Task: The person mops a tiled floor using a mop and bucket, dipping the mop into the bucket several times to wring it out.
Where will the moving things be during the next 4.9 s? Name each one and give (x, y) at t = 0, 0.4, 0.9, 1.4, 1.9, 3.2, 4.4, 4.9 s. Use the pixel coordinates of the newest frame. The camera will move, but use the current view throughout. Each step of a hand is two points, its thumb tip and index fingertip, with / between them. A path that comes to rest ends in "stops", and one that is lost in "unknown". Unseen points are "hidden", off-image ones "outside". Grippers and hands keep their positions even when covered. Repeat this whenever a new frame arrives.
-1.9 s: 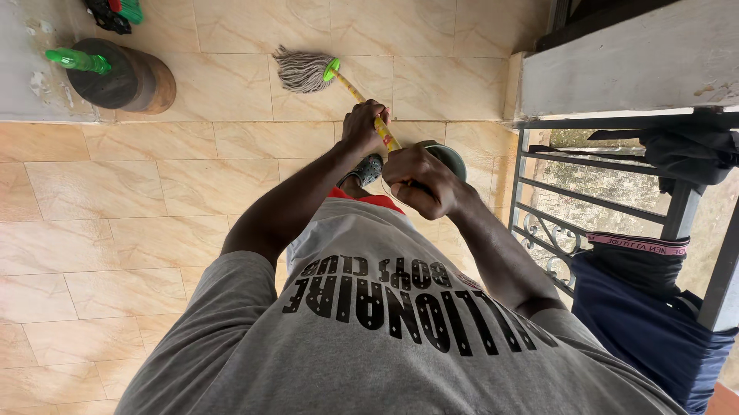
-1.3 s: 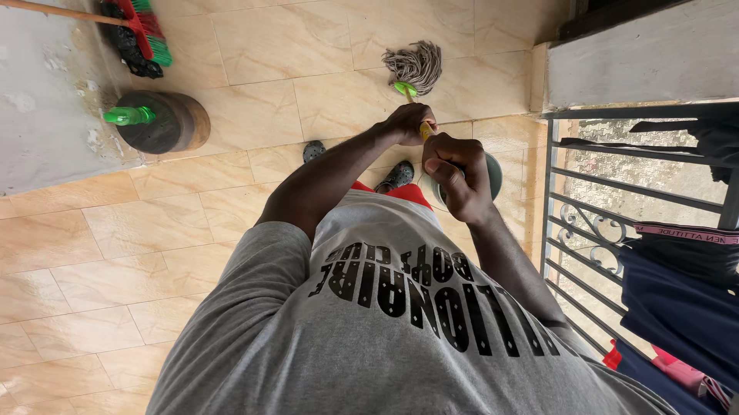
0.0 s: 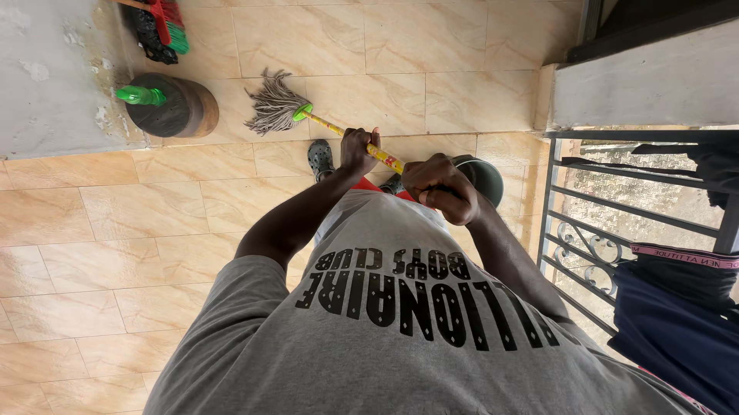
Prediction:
string mop with yellow handle: (328, 126) (485, 134) (480, 136) (368, 121) (503, 87) outside outside outside
left hand: (380, 129)/(369, 150) (497, 160)/(475, 169) (483, 164)/(461, 169) (394, 132)/(380, 149) (489, 115)/(468, 123) (534, 1)/outside (470, 19)/(465, 9) outside
right hand: (430, 205)/(440, 197) (512, 229)/(522, 228) (492, 228)/(502, 228) (420, 187)/(432, 189) (516, 177)/(530, 178) outside outside outside

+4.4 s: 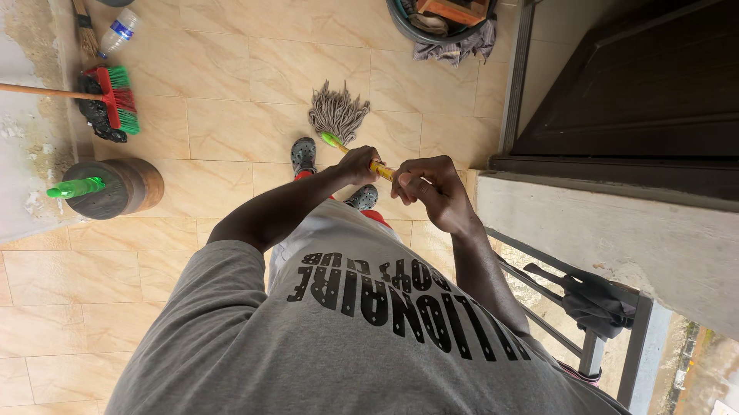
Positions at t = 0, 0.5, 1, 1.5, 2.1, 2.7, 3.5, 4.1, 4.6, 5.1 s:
string mop with yellow handle: (344, 149) (223, 82) (61, 60) (35, 134) outside outside (227, 117) outside outside outside
left hand: (378, 174)/(375, 166) (291, 126)/(286, 124) (168, 78)/(169, 91) (138, 116)/(149, 132) (213, 5)/(210, 13) outside (284, 93)/(285, 102) outside outside outside
right hand: (405, 179)/(402, 197) (220, 132)/(229, 133) (61, 99)/(59, 88) (10, 85)/(14, 84) outside outside (274, 9)/outside outside outside outside

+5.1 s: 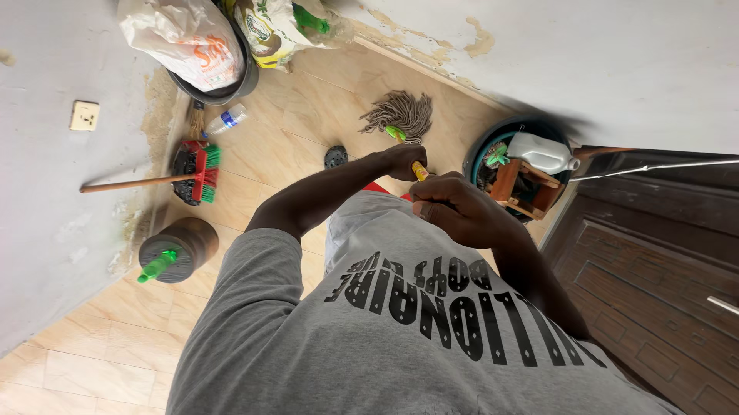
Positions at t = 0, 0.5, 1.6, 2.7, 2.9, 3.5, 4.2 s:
string mop with yellow handle: (402, 141) (296, 65) (425, 130) (391, 185) (331, 171) (280, 196) (420, 363)
left hand: (420, 182)/(410, 173) (343, 114)/(330, 116) (430, 174)/(425, 169) (386, 215)/(384, 209) (353, 201)/(348, 192) (326, 210)/(313, 214) (387, 362)/(386, 354)
right hand: (414, 207)/(432, 217) (311, 167)/(334, 164) (461, 237)/(464, 241) (376, 301)/(395, 301) (315, 295)/(328, 292) (302, 305)/(322, 320) outside

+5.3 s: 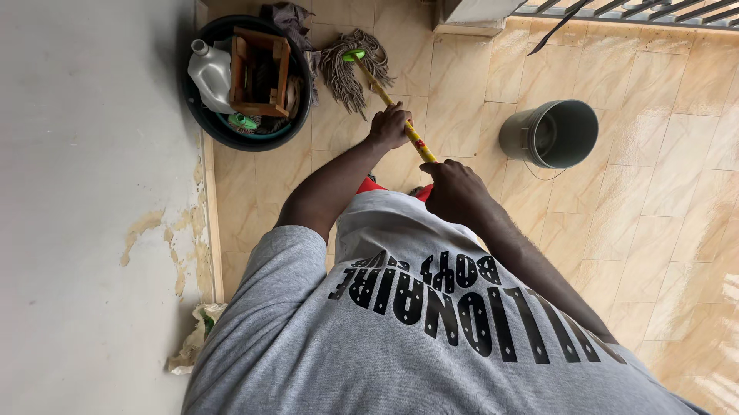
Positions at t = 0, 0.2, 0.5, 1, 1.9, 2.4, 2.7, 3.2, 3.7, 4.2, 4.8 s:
string mop with yellow handle: (380, 91) (379, 77) (357, 23) outside outside outside outside outside (524, 22) (516, 49) (466, 82)
left hand: (410, 130)/(406, 123) (412, 116)/(407, 113) (395, 70)/(389, 64) (393, 4)/(387, 3) outside outside outside (473, 43)/(450, 50) (485, 103)/(471, 92) (458, 112)/(449, 97) (407, 114)/(408, 119)
right hand: (439, 193)/(425, 167) (441, 167)/(430, 151) (433, 90)/(420, 88) outside outside outside outside outside/(484, 5) (511, 52)/(515, 80) outside/(474, 15) outside/(460, 46)

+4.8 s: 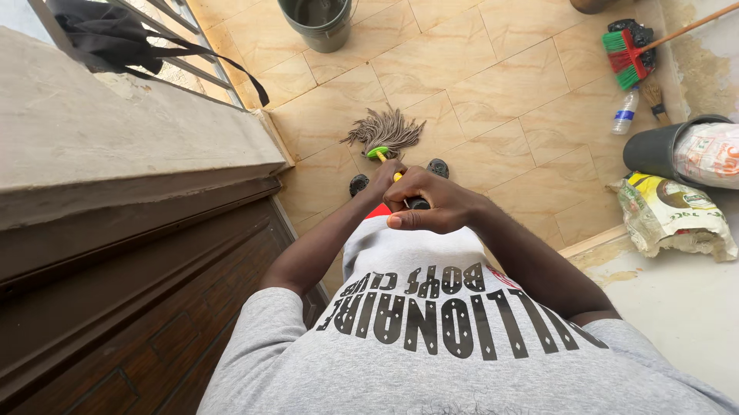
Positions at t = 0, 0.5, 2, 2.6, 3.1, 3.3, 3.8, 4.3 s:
string mop with yellow handle: (383, 159) (491, 150) (577, 130) (599, 254) (591, 330) (606, 332) (682, 312) (679, 225)
left hand: (404, 175)/(405, 171) (500, 182)/(479, 185) (513, 169)/(501, 162) (531, 275)/(523, 260) (508, 317)/(508, 312) (515, 313)/(519, 307) (580, 297)/(584, 289) (588, 237)/(582, 223)
right hand: (391, 223)/(423, 215) (586, 216)/(596, 212) (607, 180)/(615, 187) (604, 315)/(606, 320) (672, 367)/(640, 380) (707, 404)/(657, 402) outside (714, 304)/(714, 311)

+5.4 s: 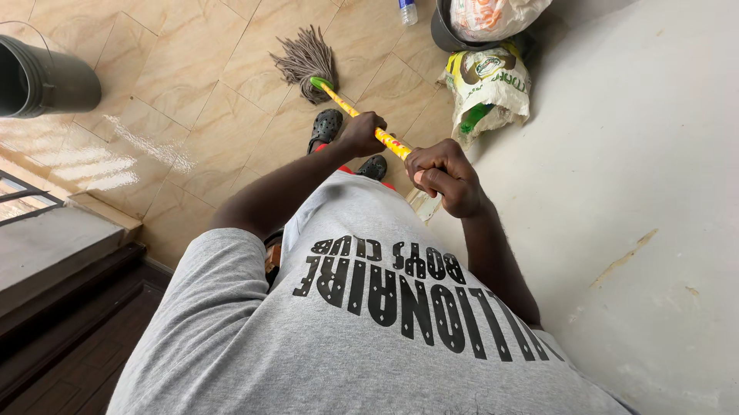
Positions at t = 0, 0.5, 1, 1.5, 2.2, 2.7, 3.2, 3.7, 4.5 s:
string mop with yellow handle: (344, 106) (282, 124) (126, 29) (51, 42) outside outside outside outside outside
left hand: (389, 138)/(377, 135) (358, 134)/(344, 133) (234, 76)/(223, 77) (176, 53)/(174, 63) outside outside outside outside outside
right hand: (426, 177)/(428, 186) (333, 139)/(363, 151) (80, 135)/(128, 112) (11, 26)/(52, 7) outside unknown

